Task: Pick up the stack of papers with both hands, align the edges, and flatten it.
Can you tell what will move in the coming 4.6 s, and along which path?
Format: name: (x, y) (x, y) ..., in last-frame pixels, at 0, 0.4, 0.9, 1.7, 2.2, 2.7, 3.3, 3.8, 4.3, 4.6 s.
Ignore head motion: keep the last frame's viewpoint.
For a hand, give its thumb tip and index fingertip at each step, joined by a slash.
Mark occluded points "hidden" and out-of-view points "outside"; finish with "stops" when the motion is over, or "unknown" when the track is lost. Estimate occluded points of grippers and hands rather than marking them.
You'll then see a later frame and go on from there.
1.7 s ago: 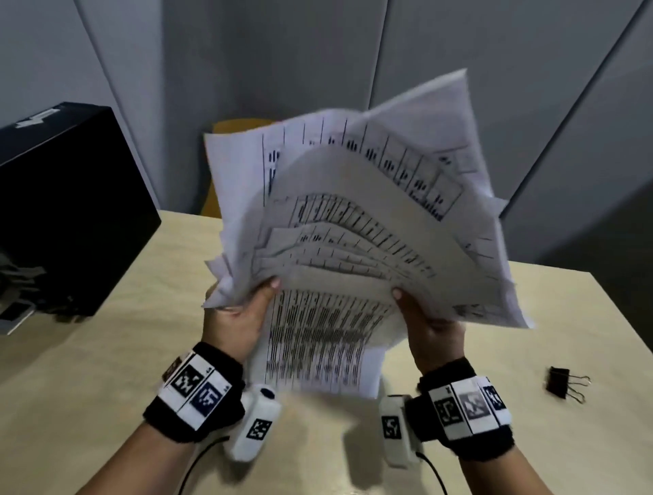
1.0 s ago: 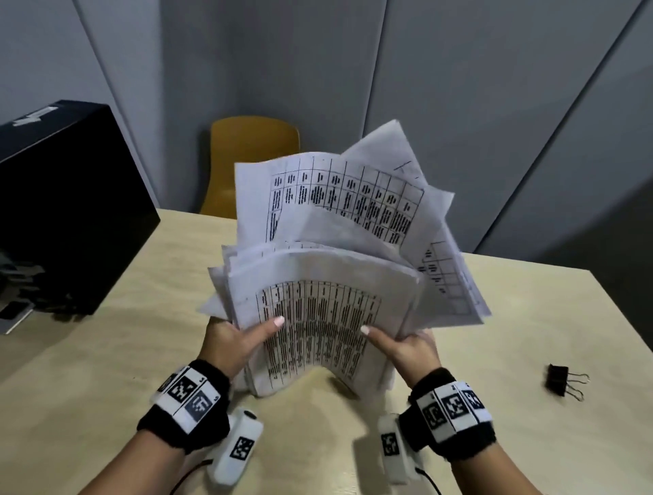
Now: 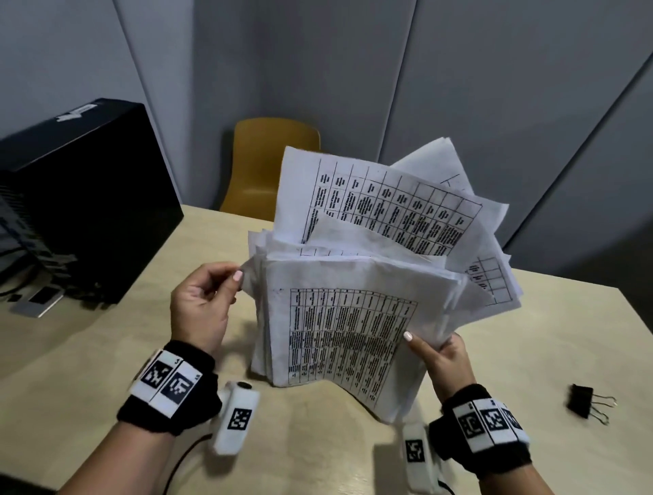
stack of printed white papers: (355, 301) (356, 305) (356, 305) (360, 302) (354, 297) (355, 299) (350, 312) (357, 318) (347, 331) (347, 335)
left hand: (237, 273)/(243, 273) (253, 341)/(252, 340) (266, 313)/(252, 286) (305, 305)/(295, 265) (303, 295)/(304, 284) (311, 296)/(293, 268) (315, 310)/(278, 261) (313, 295)/(252, 216) (296, 295)/(292, 253) (306, 323)/(288, 283)
right hand: (413, 345)/(406, 326) (404, 337)/(405, 336) (402, 340)/(403, 335) (403, 321)/(418, 297) (397, 311)/(405, 297) (403, 316)/(418, 296) (390, 323)/(409, 290) (413, 295)/(498, 232) (401, 311)/(418, 269) (390, 334)/(404, 306)

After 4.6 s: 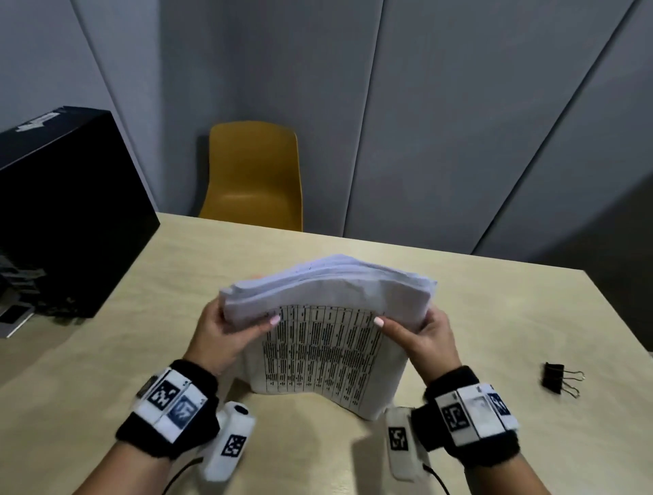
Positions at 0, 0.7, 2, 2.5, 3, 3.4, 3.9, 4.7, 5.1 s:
stack of printed white papers: (326, 331) (329, 313) (324, 316) (332, 325) (334, 314) (333, 314) (332, 315) (309, 317) (341, 352)
left hand: (285, 321)/(266, 283) (300, 322)/(266, 257) (265, 293)/(229, 229) (263, 268)/(240, 239) (268, 249)/(250, 238) (261, 246)/(252, 240) (283, 291)/(285, 288) (277, 336)/(281, 338) (228, 368)/(247, 334)
right hand: (367, 326)/(380, 298) (373, 319)/(394, 280) (388, 303)/(424, 244) (412, 286)/(423, 259) (416, 265)/(404, 270) (420, 254)/(409, 275) (370, 316)/(403, 271) (385, 370)/(379, 347) (407, 367)/(412, 373)

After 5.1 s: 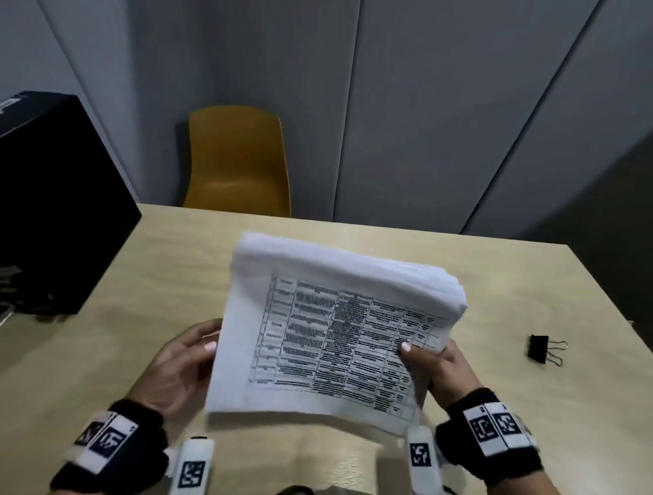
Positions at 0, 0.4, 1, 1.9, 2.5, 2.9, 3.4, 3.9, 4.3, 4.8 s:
stack of printed white papers: (332, 335) (327, 327) (321, 326) (320, 323) (321, 319) (322, 321) (321, 313) (318, 305) (315, 321) (313, 325)
left hand: (217, 356)/(236, 322) (252, 342)/(248, 320) (216, 284)/(236, 286) (225, 277)/(236, 290) (236, 277)/(233, 287) (227, 278)/(232, 302) (232, 279)/(238, 275) (250, 314)/(240, 297) (256, 333)/(243, 315) (251, 343)/(251, 335)
right hand: (397, 346)/(402, 351) (388, 346)/(396, 322) (438, 299)/(415, 287) (424, 277)/(423, 288) (404, 283)/(424, 276) (419, 279)/(415, 292) (396, 298)/(406, 264) (386, 326)/(390, 305) (381, 335)/(387, 307) (371, 348)/(380, 326)

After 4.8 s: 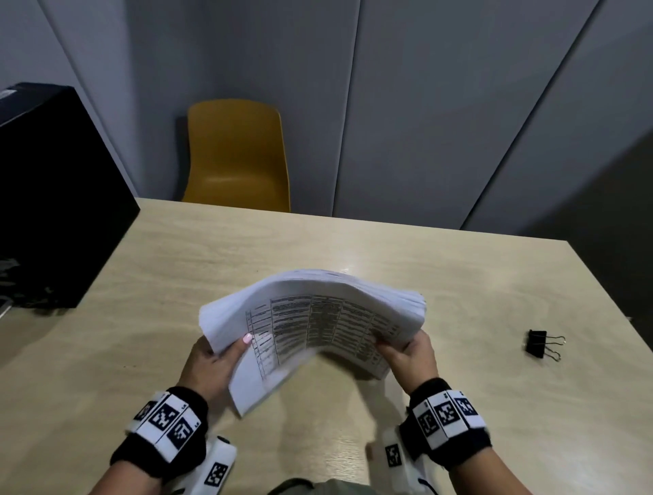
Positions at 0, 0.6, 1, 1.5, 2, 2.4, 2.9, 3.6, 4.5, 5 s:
stack of printed white papers: (312, 318) (332, 299) (317, 325) (326, 308) (322, 303) (323, 309) (325, 303) stops
left hand: (250, 336)/(251, 328) (242, 326)/(253, 312) (269, 325)/(269, 303) (285, 293)/(275, 272) (250, 280)/(266, 234) (239, 265)/(253, 244) (288, 296)/(272, 259) (282, 283)/(273, 260) (256, 261)/(269, 233) (286, 312)/(278, 284)
right hand: (370, 342)/(379, 320) (374, 312)/(382, 304) (359, 330)/(360, 329) (368, 304)/(377, 284) (389, 291)/(393, 238) (409, 280)/(393, 253) (370, 301)/(367, 285) (370, 288)/(380, 264) (386, 270)/(378, 242) (363, 306)/(363, 288)

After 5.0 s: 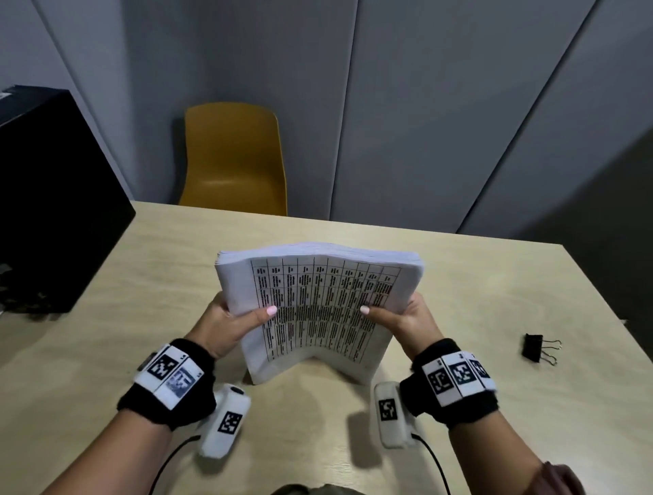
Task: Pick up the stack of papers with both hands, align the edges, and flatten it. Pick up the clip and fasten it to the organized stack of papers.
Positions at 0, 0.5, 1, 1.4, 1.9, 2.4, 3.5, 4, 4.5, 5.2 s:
stack of printed white papers: (318, 306) (323, 306) (342, 392) (346, 401) (343, 399) (338, 407) (334, 416) stops
black binder clip: (534, 348) (534, 348) (534, 348) (534, 348) (531, 345) (374, 376) (360, 347) (345, 319) (331, 328) (336, 339)
left hand: (282, 319)/(274, 289) (279, 312)/(280, 296) (316, 374)/(307, 362) (324, 381)/(305, 366) (316, 380)/(305, 369) (314, 386)/(296, 376) (300, 395)/(289, 387) (301, 395)/(290, 401) (302, 396)/(295, 394) (299, 398)/(294, 401)
right hand: (360, 312)/(360, 294) (361, 325)/(358, 311) (383, 384)/(389, 370) (515, 358)/(518, 363) (555, 345)/(548, 345) (384, 368)/(388, 374) (369, 347)/(368, 327) (352, 303)/(338, 296) (341, 338)/(316, 298) (339, 353)/(331, 342)

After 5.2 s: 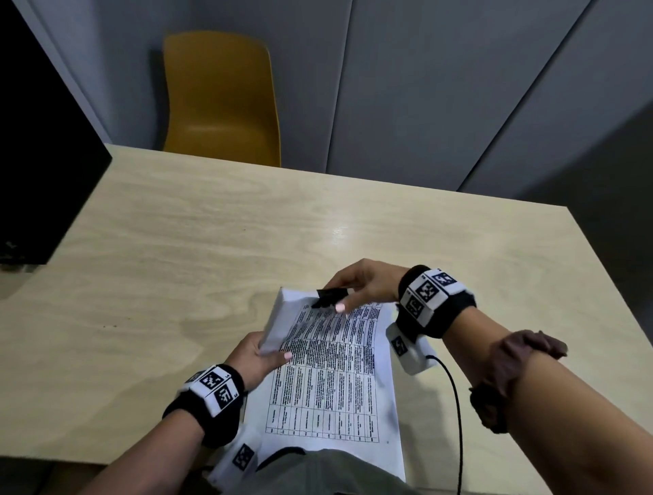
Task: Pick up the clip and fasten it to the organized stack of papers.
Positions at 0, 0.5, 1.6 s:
stack of printed white papers: (326, 374) (325, 372) (301, 317)
black binder clip: (331, 297) (325, 286) (289, 243)
left hand: (292, 353)/(287, 356) (297, 353)/(290, 345) (260, 292)/(255, 283)
right hand: (334, 311)/(325, 300) (317, 304)/(318, 286) (360, 310)/(361, 304)

